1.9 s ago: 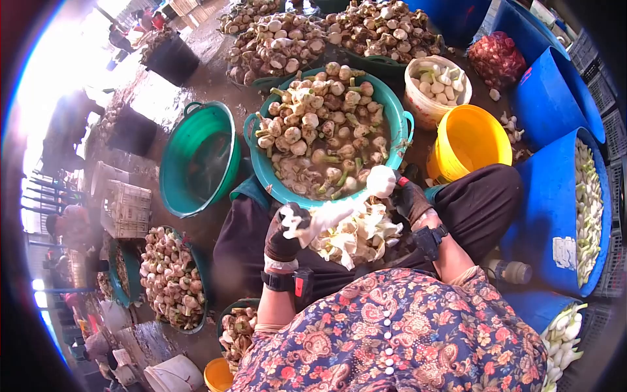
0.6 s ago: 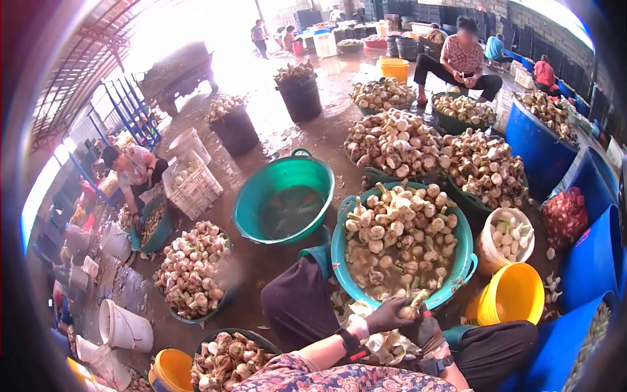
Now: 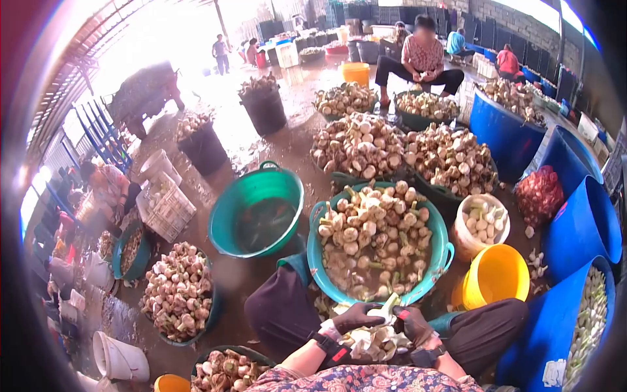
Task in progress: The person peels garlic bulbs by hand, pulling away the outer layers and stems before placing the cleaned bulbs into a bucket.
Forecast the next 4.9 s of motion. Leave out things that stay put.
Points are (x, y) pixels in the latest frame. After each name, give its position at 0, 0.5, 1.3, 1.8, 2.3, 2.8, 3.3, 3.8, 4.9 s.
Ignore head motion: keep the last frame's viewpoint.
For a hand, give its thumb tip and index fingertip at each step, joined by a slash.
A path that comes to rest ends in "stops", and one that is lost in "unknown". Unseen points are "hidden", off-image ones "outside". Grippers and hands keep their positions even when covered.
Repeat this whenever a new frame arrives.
small knife with red and black handle: (402, 315) (399, 313) (421, 301) (413, 302) (420, 300) (416, 306) (414, 309) (445, 299) (399, 309)
garlic bulb: (382, 314) (388, 318) (405, 301) (396, 310) (404, 299) (403, 300) (401, 301) (428, 287) hidden
garlic bulb: hidden hidden hidden hidden hidden hidden hidden (372, 289) (397, 309)
left hand: (384, 320)/(383, 310) (390, 322)/(388, 310) (354, 306)/(361, 304) (385, 303)/(386, 302) (395, 313)/(387, 303) (398, 306)/(394, 303) (397, 308)/(393, 299) (366, 303)/(362, 299) (394, 321)/(394, 300)
right hand: (396, 308)/(390, 316) (393, 308)/(388, 314) (418, 292)/(406, 296) (407, 293)/(403, 304) (417, 295)/(405, 305) (414, 298)/(405, 304) (412, 301)/(404, 306) (442, 287)/(426, 291) (395, 302)/(402, 310)

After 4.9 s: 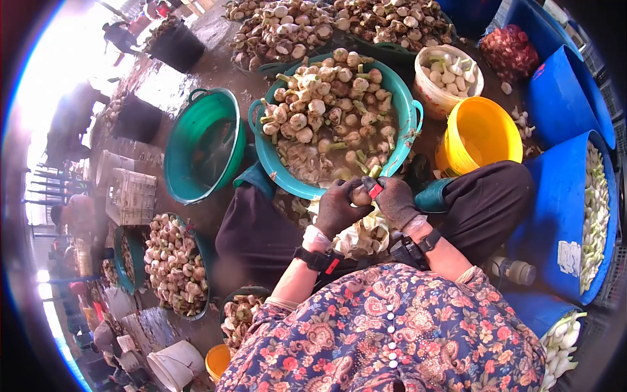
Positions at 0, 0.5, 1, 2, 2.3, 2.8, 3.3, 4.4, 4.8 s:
small knife with red and black handle: (374, 190) (389, 183) (385, 196) (447, 127) (433, 154) (411, 162) (398, 172) (378, 191) (377, 194)
garlic bulb: (361, 196) (373, 193) (362, 193) (477, 128) (473, 155) stops
garlic bulb: hidden hidden hidden hidden hidden hidden (353, 176) (357, 191) (356, 194)
left hand: (371, 207)/(363, 181) (379, 211)/(367, 181) (352, 207)/(350, 193) (340, 178)/(327, 170) (364, 178)/(358, 169) (373, 202)/(372, 194) (357, 172)/(357, 172) (366, 198)/(359, 187) (366, 202)/(359, 193)
right hand: (366, 182)/(378, 191) (381, 173)/(365, 188) (368, 197)/(357, 180) (481, 133)/(450, 125) (429, 140)/(408, 151) (406, 149)/(393, 161) (388, 160)/(387, 163) (369, 182)/(373, 194) (368, 187)/(372, 197)

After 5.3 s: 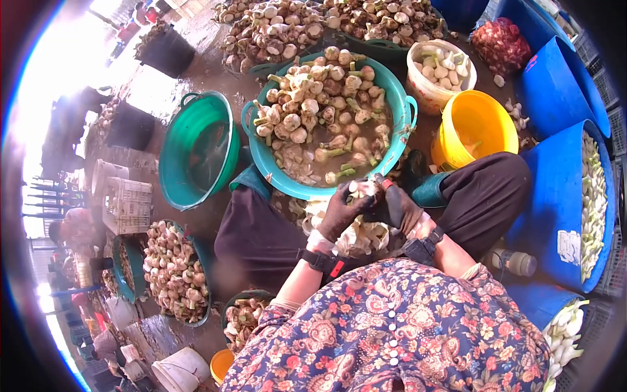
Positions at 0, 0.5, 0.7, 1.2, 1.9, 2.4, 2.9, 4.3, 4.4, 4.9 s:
small knife with red and black handle: (385, 183) (380, 184) (383, 193) (379, 186) (418, 151) (444, 119) (377, 176) (386, 192) (381, 194) (398, 166)
garlic bulb: (363, 190) (357, 189) (361, 189) (354, 188) (393, 158) (442, 54) hidden hidden hidden hidden
garlic bulb: hidden hidden hidden hidden hidden (355, 162) (358, 176) (360, 189) (359, 187) (379, 175)
left hand: (369, 199)/(365, 184) (365, 197)/(363, 187) (352, 187)/(358, 188) (334, 187)/(341, 181) (332, 176)/(319, 170) (349, 162)/(351, 159) (368, 184)/(358, 168) (346, 193)/(354, 188) (352, 204)/(351, 192) (347, 240)/(344, 232)
right hand: (379, 172)/(363, 194) (371, 175)/(370, 192) (371, 184)/(364, 179) (369, 181)/(370, 183) (406, 144)/(394, 146) (439, 103)/(421, 111) (368, 169)/(375, 178) (370, 190)/(359, 181) (365, 197)/(356, 179) (390, 159)/(387, 170)

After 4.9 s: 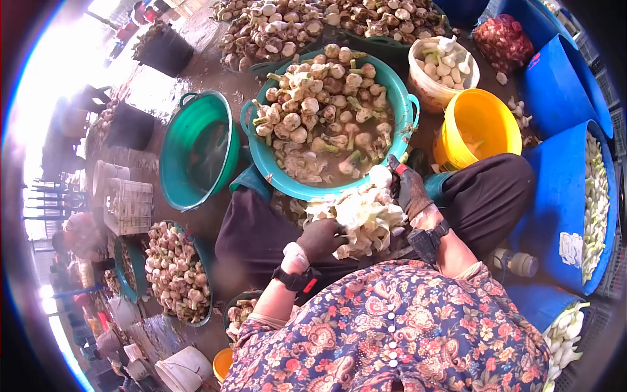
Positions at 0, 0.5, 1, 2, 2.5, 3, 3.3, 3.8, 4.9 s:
small knife with red and black handle: (400, 168) (425, 128) (383, 171) (380, 182) (377, 201) (388, 171) (408, 162) (416, 157) (432, 140)
garlic bulb: (380, 176) (444, 126) hidden hidden hidden hidden hidden hidden hidden
garlic bulb: hidden (347, 164) (366, 175) (369, 192) (354, 184) (366, 178) (391, 165) (397, 159) (503, 124)
left hand: (348, 242)/(345, 234) (352, 170)/(338, 161) (376, 185)/(367, 162) (365, 198)/(359, 181) (331, 181)/(340, 180) (340, 203)/(346, 195) (346, 209)/(351, 204) (316, 224)/(316, 221) (329, 154)/(323, 132)
right hand: (392, 160)/(389, 171) (457, 132)/(424, 125) (376, 164)/(383, 176) (371, 172)/(366, 194) (366, 203)/(360, 167) (383, 166)/(374, 172) (403, 159)/(391, 161) (411, 154)/(399, 152) (432, 127)/(405, 135)

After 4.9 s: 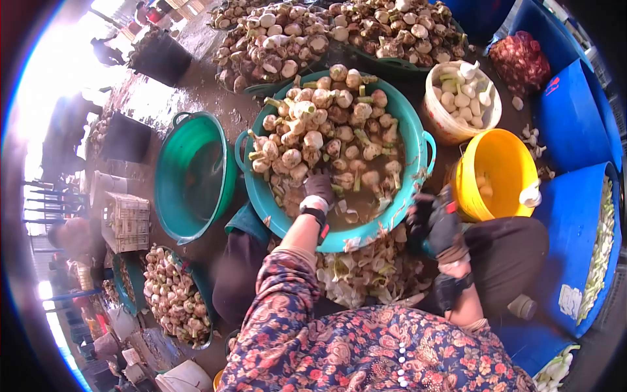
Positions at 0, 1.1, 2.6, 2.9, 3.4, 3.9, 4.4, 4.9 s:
small knife with red and black handle: (450, 206) (376, 243) (386, 256) (379, 253) (387, 280) (393, 254) (418, 235) (460, 219)
garlic bulb: hidden (363, 265) (366, 269) (370, 270) (357, 269) (371, 268) (394, 235) (517, 168)
left hand: (332, 195)/(326, 171) (373, 262)/(375, 248) (368, 269)/(362, 246) (367, 274)/(365, 259) (341, 260)/(349, 252) (347, 259)/(352, 254) (329, 294)/(330, 281) (361, 225)/(351, 203)
right hand: (451, 189)/(420, 198) (368, 238)/(369, 239) (378, 244)/(355, 257) (370, 245)/(362, 253) (369, 283)/(358, 263) (382, 249)/(379, 254) (410, 225)/(405, 232) (461, 203)/(430, 206)

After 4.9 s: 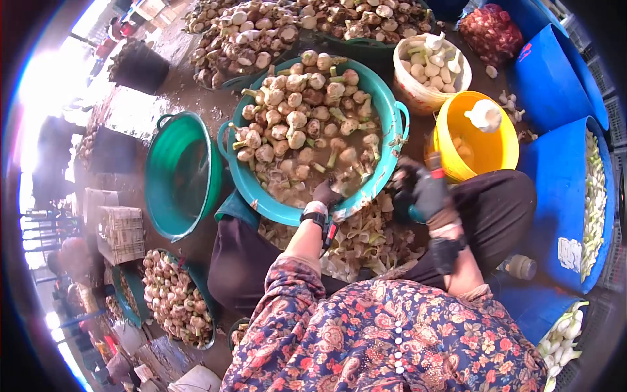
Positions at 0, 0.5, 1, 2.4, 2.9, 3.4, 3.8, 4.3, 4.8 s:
small knife with red and black handle: (437, 171) (375, 201) (380, 201) (377, 202) (372, 212) (371, 211) (398, 190) (396, 189) (433, 141)
garlic bulb: (342, 186) (360, 211) (367, 217) (358, 207) (348, 226) (352, 207) (376, 206) (369, 198) (464, 135)
left hand: (346, 198)/(334, 179) (372, 223)/(359, 197) (367, 224)/(352, 201) (366, 211)/(349, 185) (357, 237)/(348, 211) (354, 215)/(356, 211) (352, 261)/(346, 252) (366, 219)/(358, 221) (344, 188)/(340, 169)
right hand: (435, 156)/(406, 163) (366, 194)/(368, 203) (369, 194)/(359, 205) (368, 193)/(369, 203) (364, 206)/(361, 207) (359, 208)/(355, 199) (387, 183)/(383, 187) (386, 182)/(373, 185) (459, 148)/(430, 139)

